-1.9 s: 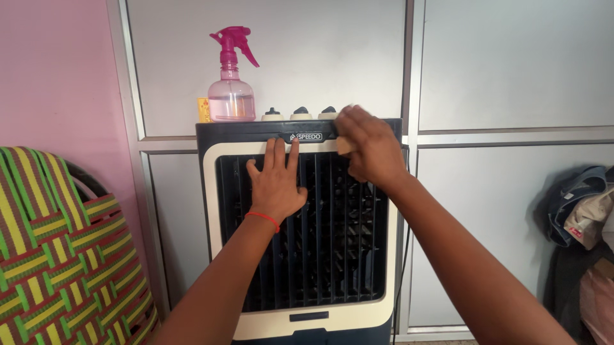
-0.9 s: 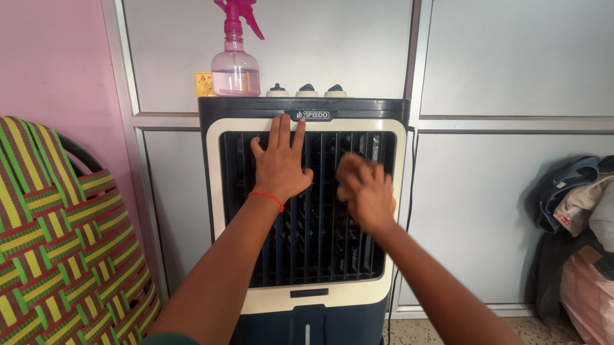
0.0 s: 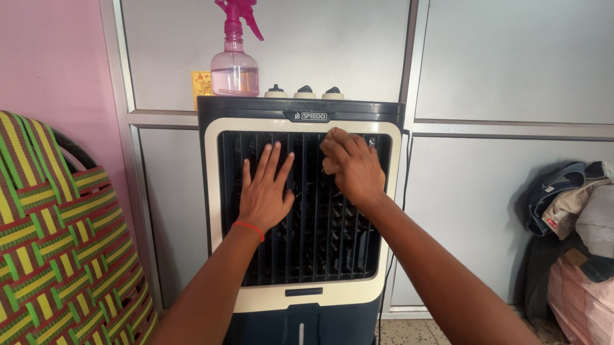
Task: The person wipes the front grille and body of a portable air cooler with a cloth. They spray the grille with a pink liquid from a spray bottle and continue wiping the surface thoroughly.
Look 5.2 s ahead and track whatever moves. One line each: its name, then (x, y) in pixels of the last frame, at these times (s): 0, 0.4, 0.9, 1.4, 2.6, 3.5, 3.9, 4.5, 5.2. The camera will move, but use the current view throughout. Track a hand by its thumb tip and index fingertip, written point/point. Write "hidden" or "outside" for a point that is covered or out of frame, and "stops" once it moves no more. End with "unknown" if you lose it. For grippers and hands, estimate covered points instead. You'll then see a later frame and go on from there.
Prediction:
tan cleaning cloth: (335, 149) (329, 204) (309, 174) (318, 154) (301, 196) (307, 144) (302, 223) (284, 201) (284, 210)
left hand: (288, 193)/(291, 154) (276, 190)/(278, 151) (267, 189)/(270, 148) (250, 188)/(251, 144) (246, 192)/(257, 167) (245, 196)/(255, 172) (242, 192)/(254, 165) (237, 197)/(247, 159) (233, 198)/(243, 159)
right hand: (343, 163)/(325, 141) (338, 229)/(325, 208) (313, 197)/(304, 175) (318, 162)/(304, 145) (309, 218)/(294, 202) (308, 160)/(292, 137) (301, 241)/(293, 226) (291, 223)/(275, 199) (285, 228)/(280, 207)

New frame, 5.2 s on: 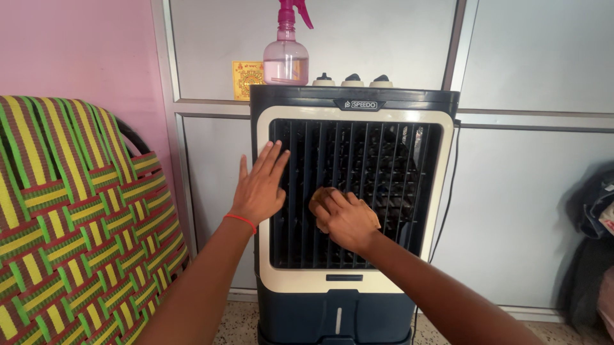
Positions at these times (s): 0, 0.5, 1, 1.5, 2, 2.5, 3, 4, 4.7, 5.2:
tan cleaning cloth: (324, 204) (332, 170) (318, 143) (312, 243) (292, 168) (300, 141) (301, 141) (295, 176) (289, 136) (270, 197)
left hand: (275, 190)/(286, 152) (272, 194)/(280, 155) (267, 187)/(273, 148) (278, 209)/(268, 173) (305, 186)/(280, 141) (300, 173)/(307, 131) (296, 163)/(308, 128) (279, 194)/(300, 163) (287, 153)/(304, 121) (288, 216)/(299, 196)
right hand: (325, 223)/(320, 202) (326, 188)/(321, 169) (317, 160)/(302, 139) (307, 245)/(298, 232) (310, 162)/(302, 145) (347, 139)/(358, 91) (351, 129)/(371, 86) (352, 135)/(368, 86) stops

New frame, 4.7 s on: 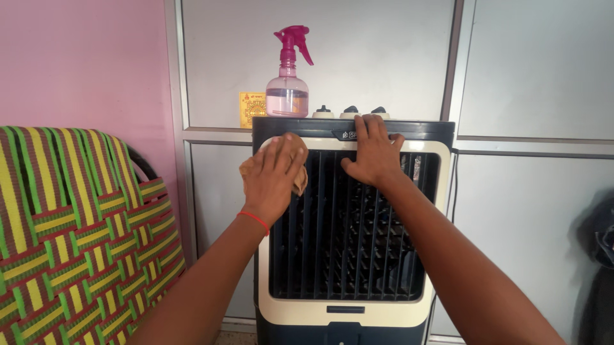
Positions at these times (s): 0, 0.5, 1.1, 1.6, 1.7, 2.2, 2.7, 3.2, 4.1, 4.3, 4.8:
tan cleaning cloth: (285, 162) (266, 222) (289, 148) (275, 208) (274, 214) (287, 200) (309, 197) (320, 184) (348, 214) (356, 175) (351, 233)
left hand: (283, 178)/(299, 149) (283, 240)/(295, 220) (292, 170)/(291, 137) (270, 223)/(279, 198) (268, 231)/(278, 205) (279, 182)/(283, 174) (279, 204)/(285, 162) (280, 204)/(286, 159) (308, 199)/(317, 161) (305, 200)/(317, 160) (313, 199)/(316, 161)
right hand: (347, 164)/(361, 117) (346, 165)/(360, 119) (347, 166)/(362, 118) (348, 165)/(361, 118) (346, 164)/(360, 117) (301, 168)/(311, 139) (330, 231)/(304, 202) (327, 201)/(313, 183) (346, 230)/(334, 210) (350, 188)/(339, 172) (356, 251)/(337, 231)

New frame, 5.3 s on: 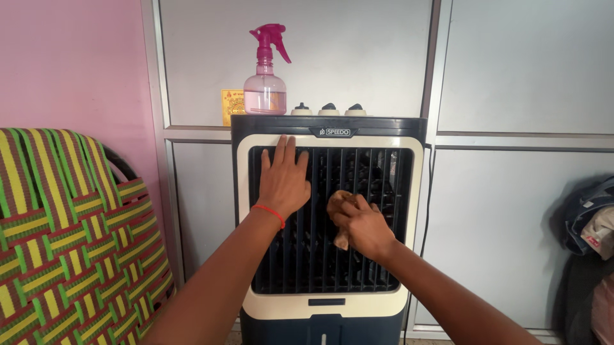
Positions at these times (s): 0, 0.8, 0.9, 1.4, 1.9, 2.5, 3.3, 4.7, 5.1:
tan cleaning cloth: (342, 213) (393, 154) (377, 151) (385, 144) (335, 140) (422, 160) (389, 161) (379, 169) (382, 224)
left hand: (300, 182)/(301, 154) (292, 172)/(308, 135) (291, 172)/(309, 135) (298, 169)/(309, 136) (302, 168)/(308, 136) (303, 174)/(306, 136) (302, 174)/(304, 135) (290, 208)/(297, 165) (296, 209)/(298, 166)
right hand: (348, 230)/(331, 209) (385, 164)/(388, 142) (364, 169)/(370, 140) (377, 151)/(380, 130) (332, 161)/(322, 127) (434, 144)/(426, 134) (384, 173)/(403, 142) (385, 173)/(383, 151) (389, 228)/(388, 220)

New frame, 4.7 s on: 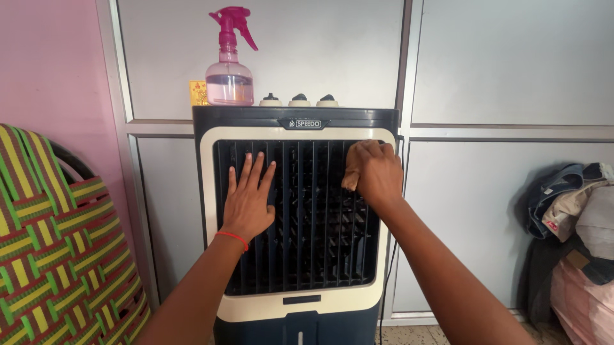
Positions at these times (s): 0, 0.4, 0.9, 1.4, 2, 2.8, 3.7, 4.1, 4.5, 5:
tan cleaning cloth: (357, 165) (361, 221) (338, 198) (331, 166) (324, 236) (311, 237) (305, 241) (293, 177) (299, 248) (283, 165)
left hand: (266, 207)/(272, 163) (272, 209)/(273, 163) (270, 213)/(272, 167) (267, 213)/(273, 167) (270, 214)/(273, 167) (267, 218)/(270, 169) (248, 223)/(253, 174) (244, 224)/(254, 176) (243, 226)/(252, 180) (239, 221)/(245, 173)
right hand: (363, 169)/(360, 147) (367, 224)/(367, 217) (345, 211)/(342, 181) (337, 177)/(333, 148) (336, 251)/(327, 221) (323, 247)/(313, 222) (318, 248)/(306, 222) (301, 185)/(292, 157) (313, 258)/(303, 244) (293, 176)/(277, 147)

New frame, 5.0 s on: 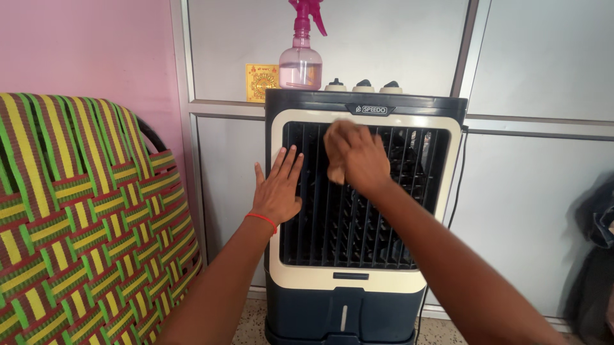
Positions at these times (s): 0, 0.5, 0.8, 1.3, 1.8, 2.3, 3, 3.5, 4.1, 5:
tan cleaning cloth: (338, 149) (340, 229) (327, 143) (338, 237) (306, 158) (305, 221) (299, 238) (309, 221) (323, 251) (333, 254)
left hand: (291, 200)/(300, 155) (288, 200)/(298, 156) (286, 200)/(294, 154) (281, 204)/(293, 160) (276, 200)/(287, 153) (272, 198)/(282, 153) (267, 224)/(273, 180) (282, 225)/(281, 182) (284, 229)/(289, 191) (296, 229)/(301, 191)
right hand: (346, 161)/(334, 132) (344, 243)/(335, 222) (335, 152)/(324, 126) (332, 254)/(323, 237) (312, 174)/(310, 134) (318, 232)/(301, 206) (296, 240)/(289, 219) (313, 227)/(303, 210) (315, 264)/(301, 244) (322, 266)/(310, 248)

